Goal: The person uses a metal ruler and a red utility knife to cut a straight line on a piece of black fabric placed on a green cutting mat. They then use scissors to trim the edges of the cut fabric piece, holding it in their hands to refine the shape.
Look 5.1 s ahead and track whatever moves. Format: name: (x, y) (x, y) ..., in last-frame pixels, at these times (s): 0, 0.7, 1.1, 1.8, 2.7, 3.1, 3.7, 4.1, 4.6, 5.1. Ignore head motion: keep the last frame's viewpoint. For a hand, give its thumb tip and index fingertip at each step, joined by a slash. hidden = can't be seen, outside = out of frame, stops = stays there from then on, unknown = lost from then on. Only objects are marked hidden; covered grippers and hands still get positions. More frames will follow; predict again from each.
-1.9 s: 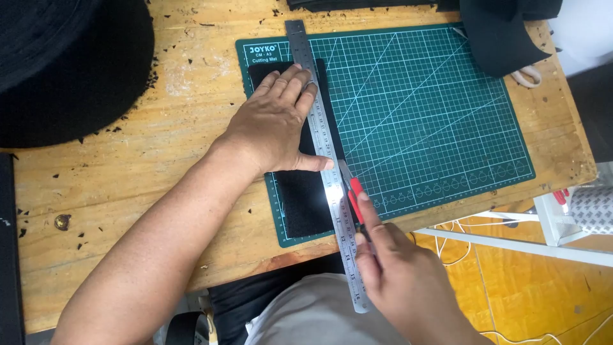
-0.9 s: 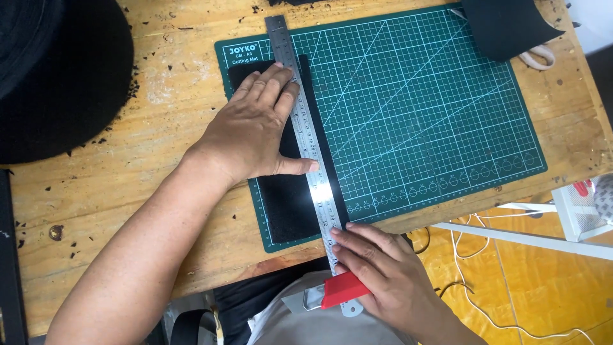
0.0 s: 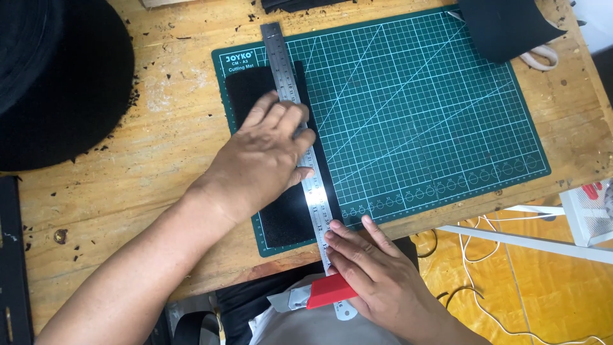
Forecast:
red utility knife: (324, 291) (327, 291) (332, 290) (372, 224) (332, 188) (329, 189) (330, 200) (337, 214) (347, 238) (355, 261)
left hand: (306, 181)/(312, 142) (327, 233)/(309, 141) stops
right hand: (332, 271)/(325, 254) (341, 273)/(324, 251) (332, 275)/(324, 250) (370, 249)/(383, 207) (334, 222)/(338, 171) (330, 222)/(335, 171) (329, 243)/(331, 188) (335, 265)/(338, 207) (343, 290)/(347, 233) (348, 314)/(353, 257)

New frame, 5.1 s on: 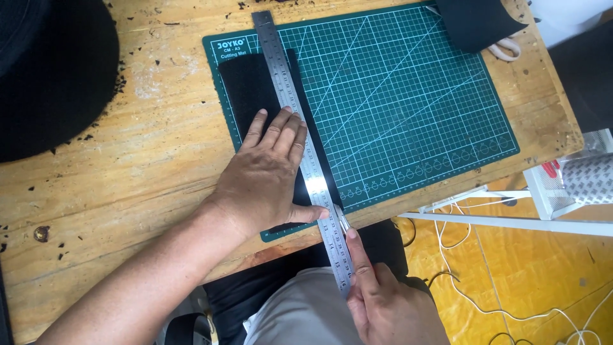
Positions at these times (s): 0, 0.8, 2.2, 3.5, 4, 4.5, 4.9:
red utility knife: (354, 241) (349, 208) (351, 234) (341, 183) (328, 164) (328, 171) (338, 196)
right hand: (350, 293)/(353, 237) (355, 254)/(353, 191) (345, 283)/(349, 223) (347, 218)/(343, 164) (334, 195)/(330, 144) (332, 203)/(328, 151) (340, 241)/(336, 183)

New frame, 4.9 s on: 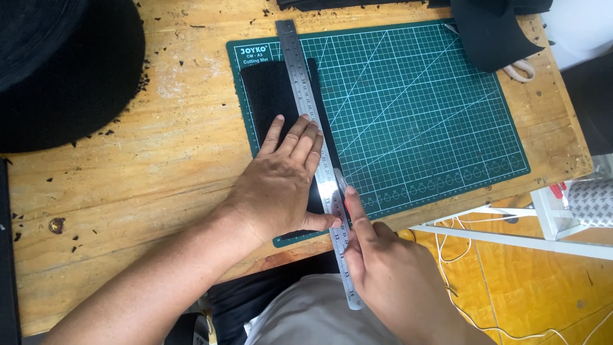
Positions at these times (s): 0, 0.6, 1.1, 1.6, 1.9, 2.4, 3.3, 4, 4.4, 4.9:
red utility knife: (351, 205) (357, 178) (335, 152) (333, 153) (333, 154) (341, 180) (334, 139) (326, 136) (327, 144) (337, 175)
right hand: (350, 249)/(350, 192) (360, 215)/(358, 159) (340, 176)/(338, 129) (339, 179)/(339, 130) (339, 180)/(336, 133) (339, 224)/(342, 168) (337, 164)/(338, 115) (332, 161)/(329, 113) (331, 170)/(330, 124) (342, 215)/(339, 161)

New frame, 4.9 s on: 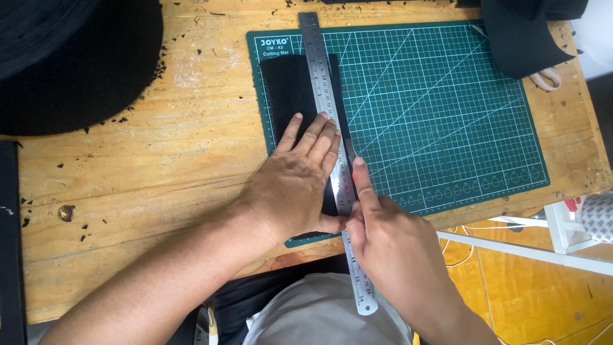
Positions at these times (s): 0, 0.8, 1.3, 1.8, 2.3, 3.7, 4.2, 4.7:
metal ruler: (338, 164) (338, 168) (337, 172) (348, 161) (350, 162) (388, 107) (376, 129) (369, 124)
red utility knife: (356, 178) (438, 107) (462, 110) stops
black fabric strip: (310, 146) (310, 146) (310, 146) (326, 146) (340, 134) (415, 27) (428, 43) (366, 79)
left hand: (351, 231)/(338, 134) (354, 230)/(341, 133) (354, 231)/(338, 133) (354, 196)/(338, 115) (355, 194)/(359, 121) (402, 136)/(395, 99) (404, 106)/(382, 89) (392, 58)/(374, 42)
right hand: (357, 219)/(358, 163) (438, 123)/(452, 109) (344, 152)/(354, 142) (360, 136)/(355, 116) (378, 123)/(375, 108) (463, 51)/(467, 36) (490, 49)/(495, 36) (426, 72)/(424, 48)

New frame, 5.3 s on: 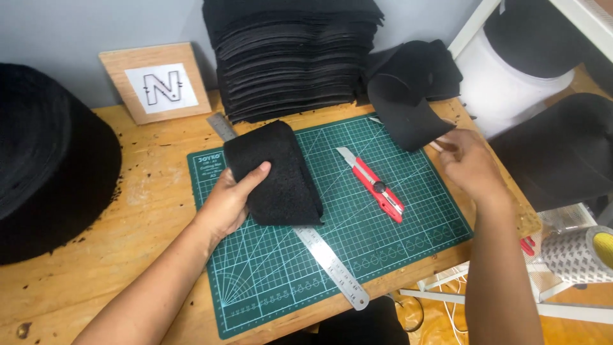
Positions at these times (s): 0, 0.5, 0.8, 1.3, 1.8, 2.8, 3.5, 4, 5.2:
black fabric strip: (276, 175) (274, 176) (276, 177) (271, 180) (254, 185) (244, 198) (224, 195) (224, 197) (223, 207)
scissors with pale pink handles: (434, 145) (426, 148) (427, 149) (423, 154) (408, 157) (413, 176) (322, 269) (312, 281) (282, 264)
left hand: (266, 167)/(272, 152) (262, 167)/(269, 156) (264, 165)/(273, 155) (259, 164)/(268, 157) (240, 170)/(247, 160) (230, 180)/(241, 176) (199, 177)/(216, 164) (198, 176)/(217, 166) (194, 179)/(213, 169)
right hand: (447, 152)/(443, 134) (429, 158)/(427, 146) (426, 160)/(429, 145) (422, 170)/(426, 148) (403, 181)/(415, 158) (408, 215)/(398, 197) (337, 327)/(311, 275) (326, 320)/(307, 287) (287, 327)/(268, 270)

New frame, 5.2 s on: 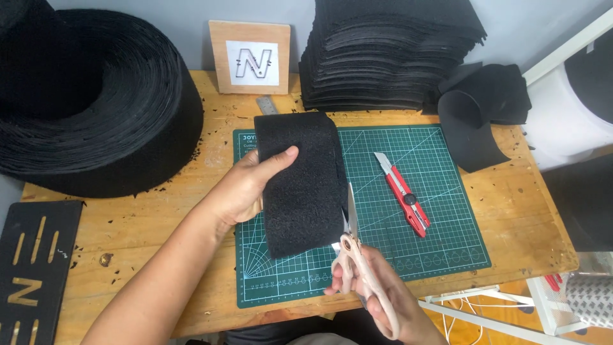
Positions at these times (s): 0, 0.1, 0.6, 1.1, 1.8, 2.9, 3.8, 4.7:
black fabric strip: (303, 182) (302, 183) (310, 186) (305, 190) (314, 191) (318, 194) (322, 199) (322, 200)
scissors with pale pink handles: (351, 244) (349, 242) (350, 231) (353, 233) (357, 231) (360, 228) (363, 227) (363, 223)
left hand: (294, 152)/(299, 145) (296, 153)/(308, 148) (310, 191)/(325, 171) (307, 190)/(319, 173) (316, 193)/(321, 185) (319, 198)/(319, 195) (323, 204)/(325, 201) (324, 205)/(326, 204)
right hand: (372, 298)/(342, 247) (365, 298)/(345, 247) (355, 280)/(343, 241) (365, 286)/(348, 242) (364, 279)/(349, 237) (363, 267)/(343, 232) (367, 268)/(348, 233) (364, 263)/(348, 230)

